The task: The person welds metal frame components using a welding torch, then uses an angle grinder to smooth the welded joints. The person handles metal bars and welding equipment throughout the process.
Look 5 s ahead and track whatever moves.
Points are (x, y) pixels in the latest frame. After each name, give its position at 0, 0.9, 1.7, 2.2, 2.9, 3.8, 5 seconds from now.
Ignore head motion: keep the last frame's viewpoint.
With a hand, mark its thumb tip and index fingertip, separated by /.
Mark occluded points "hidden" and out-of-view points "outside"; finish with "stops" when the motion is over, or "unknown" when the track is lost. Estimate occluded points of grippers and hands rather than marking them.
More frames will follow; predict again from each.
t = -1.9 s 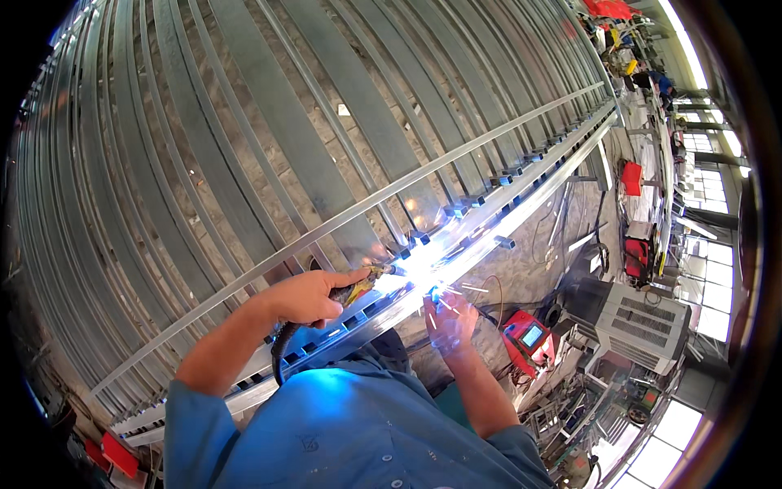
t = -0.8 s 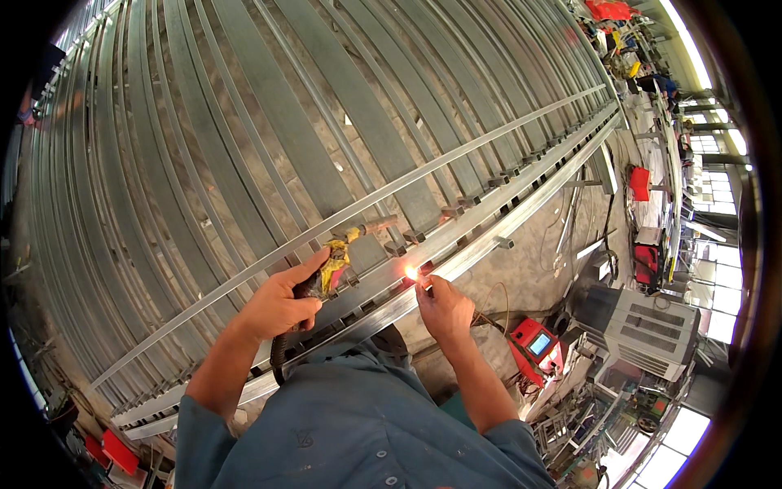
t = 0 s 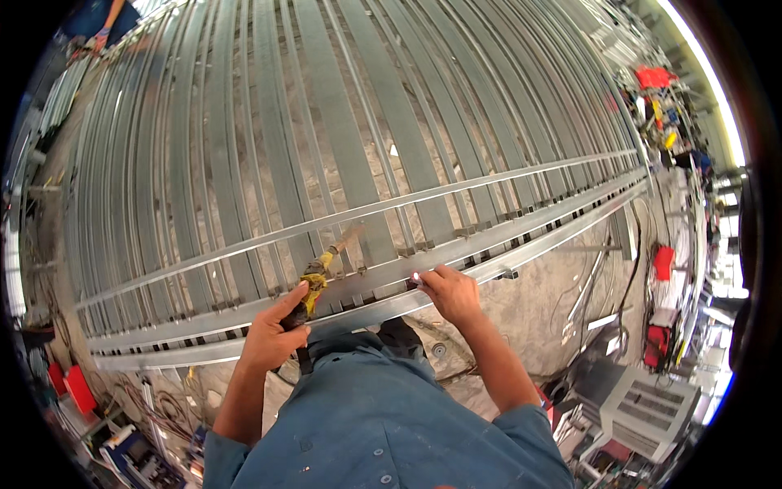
welding torch with yellow tape and black cable: (315, 281) (326, 390) (375, 446) (368, 431) (356, 411) (366, 385) (294, 413)
short square metal tube piece: (415, 280) (415, 268) (421, 262) (420, 260) (423, 263) (435, 260) hidden
left hand: (305, 330)/(303, 284) (367, 426)/(334, 408) (395, 465)/(375, 453) (386, 447)/(361, 437) (376, 430)/(353, 417) (378, 420)/(359, 404) (305, 382)/(294, 384)
right hand: (423, 287)/(423, 277) (417, 274)/(417, 264) (420, 271)/(422, 259) (420, 270)/(423, 258) (420, 272)/(422, 261) (430, 270)/(432, 259) (291, 334)/(279, 334)

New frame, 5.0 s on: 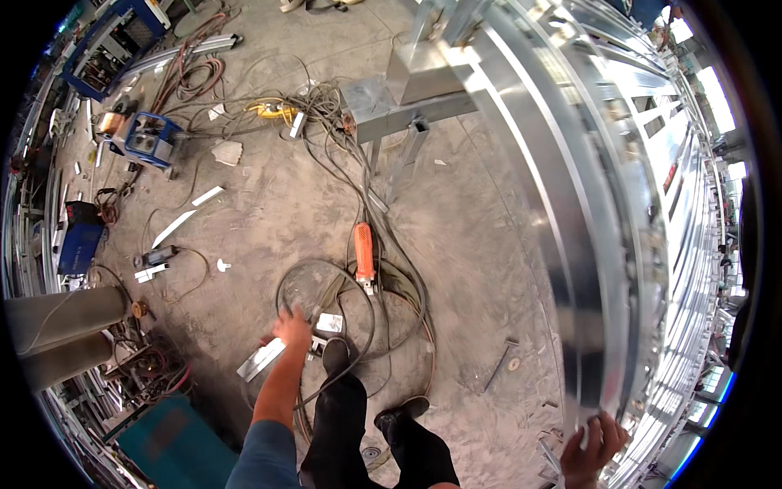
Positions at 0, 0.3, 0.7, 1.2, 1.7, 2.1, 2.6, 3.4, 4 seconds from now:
welding torch with yellow tape and black cable: (248, 317) (228, 287) stops
orange angle grinder: (363, 253) (360, 246) (349, 298) outside outside outside outside outside outside
left hand: (305, 324)/(294, 304) (371, 271)/(373, 261) (353, 315)/(354, 311) outside outside outside outside outside outside
right hand: (587, 432)/(597, 422) (588, 423)/(604, 417) (579, 435)/(592, 425) outside outside outside outside outside outside

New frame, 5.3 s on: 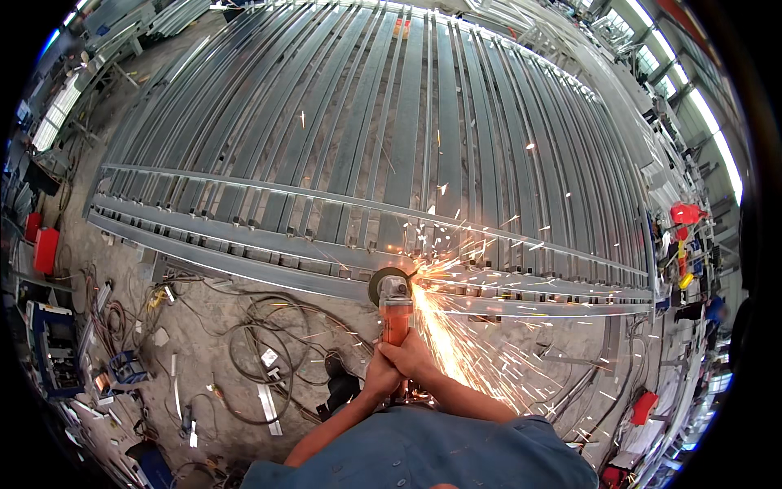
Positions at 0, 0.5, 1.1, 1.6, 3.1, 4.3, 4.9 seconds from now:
orange angle grinder: (395, 318) (396, 317) (398, 318) (399, 319) (402, 320) (389, 323) (296, 344)
left hand: (414, 362)/(399, 340) (415, 361)/(396, 340) (415, 358)/(400, 341) (415, 359)/(401, 342) (421, 365)/(405, 342) (409, 365)/(402, 358) (335, 386)/(310, 361)
right hand: (380, 343)/(396, 336) (382, 344)/(401, 336) (385, 344)/(403, 338) (387, 345)/(404, 338) (387, 346)/(410, 340) (376, 352)/(398, 344) (413, 272)/(420, 267)

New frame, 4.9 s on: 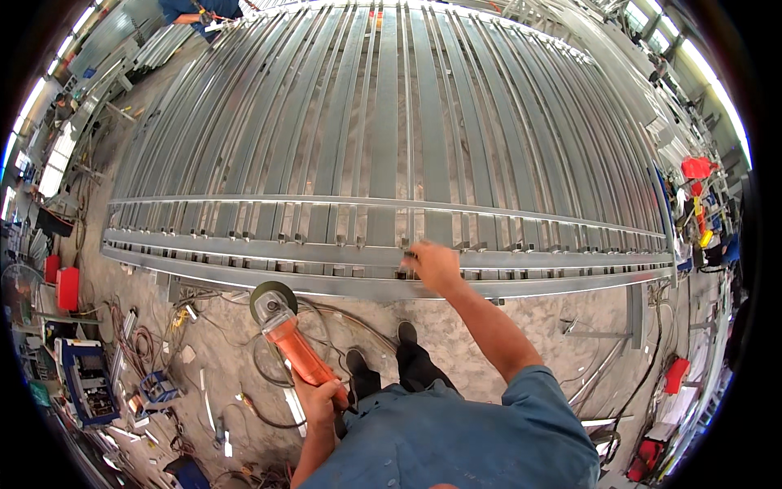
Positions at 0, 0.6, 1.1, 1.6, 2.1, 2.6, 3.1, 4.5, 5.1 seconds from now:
orange angle grinder: (295, 344) (292, 358) (287, 341) (318, 337) (362, 372) (272, 369) (288, 371) (280, 396) (284, 391)
short square metal tube piece: (408, 254) (403, 244) (454, 282) hidden hidden hidden hidden hidden hidden
left hand: (335, 381)/(311, 358) (334, 392)/(309, 368) (328, 391)/(301, 359) (332, 385)/(318, 340) (351, 401)/(330, 354) (302, 427)/(282, 402) (309, 424)/(321, 401) (301, 398)/(302, 403) (330, 364)/(322, 358)
right hand: (404, 261)/(413, 255) (400, 250)/(407, 248) (450, 274)/(459, 271) (473, 359)/(475, 335) (333, 389)/(333, 364) (273, 382)/(270, 378) (296, 406)/(291, 402) unknown

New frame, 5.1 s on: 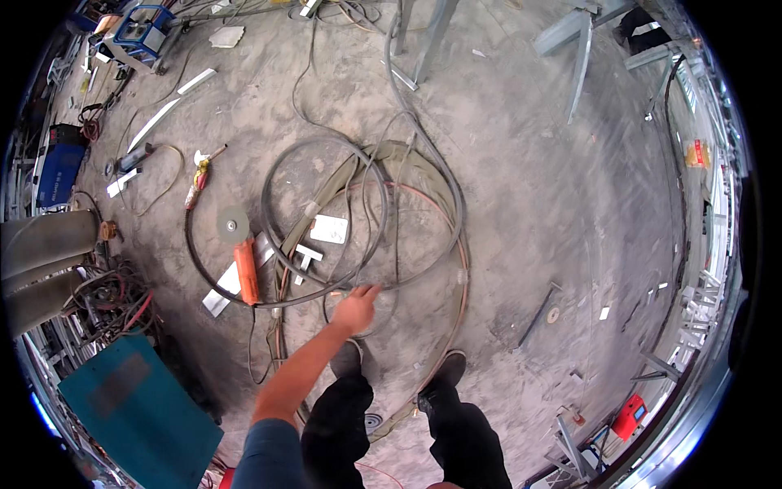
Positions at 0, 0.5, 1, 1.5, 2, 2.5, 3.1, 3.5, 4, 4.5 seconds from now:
welding torch with yellow tape and black cable: (199, 178) (192, 175) hidden hidden (526, 418) (602, 472) outside outside hidden hidden
left hand: (363, 298)/(367, 280) (384, 339)/(375, 334) unknown

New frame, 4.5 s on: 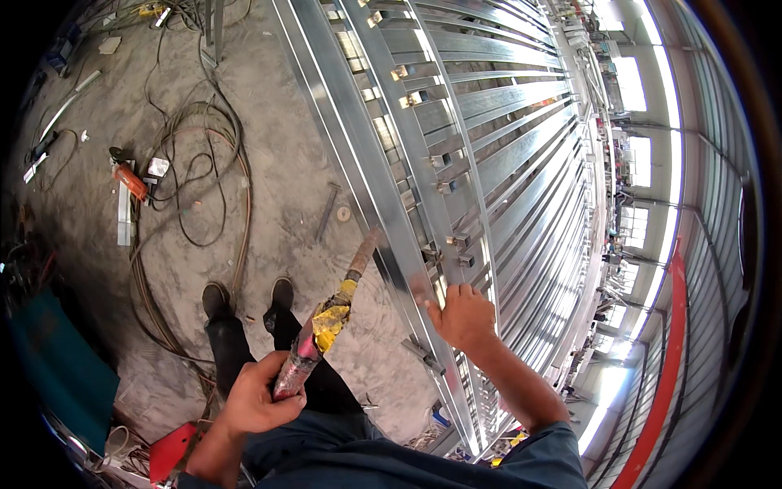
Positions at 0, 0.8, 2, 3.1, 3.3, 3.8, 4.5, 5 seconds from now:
welding torch with yellow tape and black cable: (330, 320) (255, 281) (264, 280) (279, 298) (275, 331) (339, 393) (434, 356) (426, 327)
left hand: (301, 402)/(299, 373) (256, 348)/(251, 336) (267, 348)/(262, 331) (286, 364)/(278, 341) (277, 387)/(258, 353) (314, 419)/(296, 385) (414, 398)/(436, 368) (417, 381)/(428, 343)
right hand: (431, 304)/(454, 300) (394, 355)/(388, 345) (388, 72)/(380, 48) (397, 240)/(352, 220) (396, 243)/(354, 221) (389, 247)/(360, 219) (382, 249)/(376, 218) (379, 249)/(378, 216)

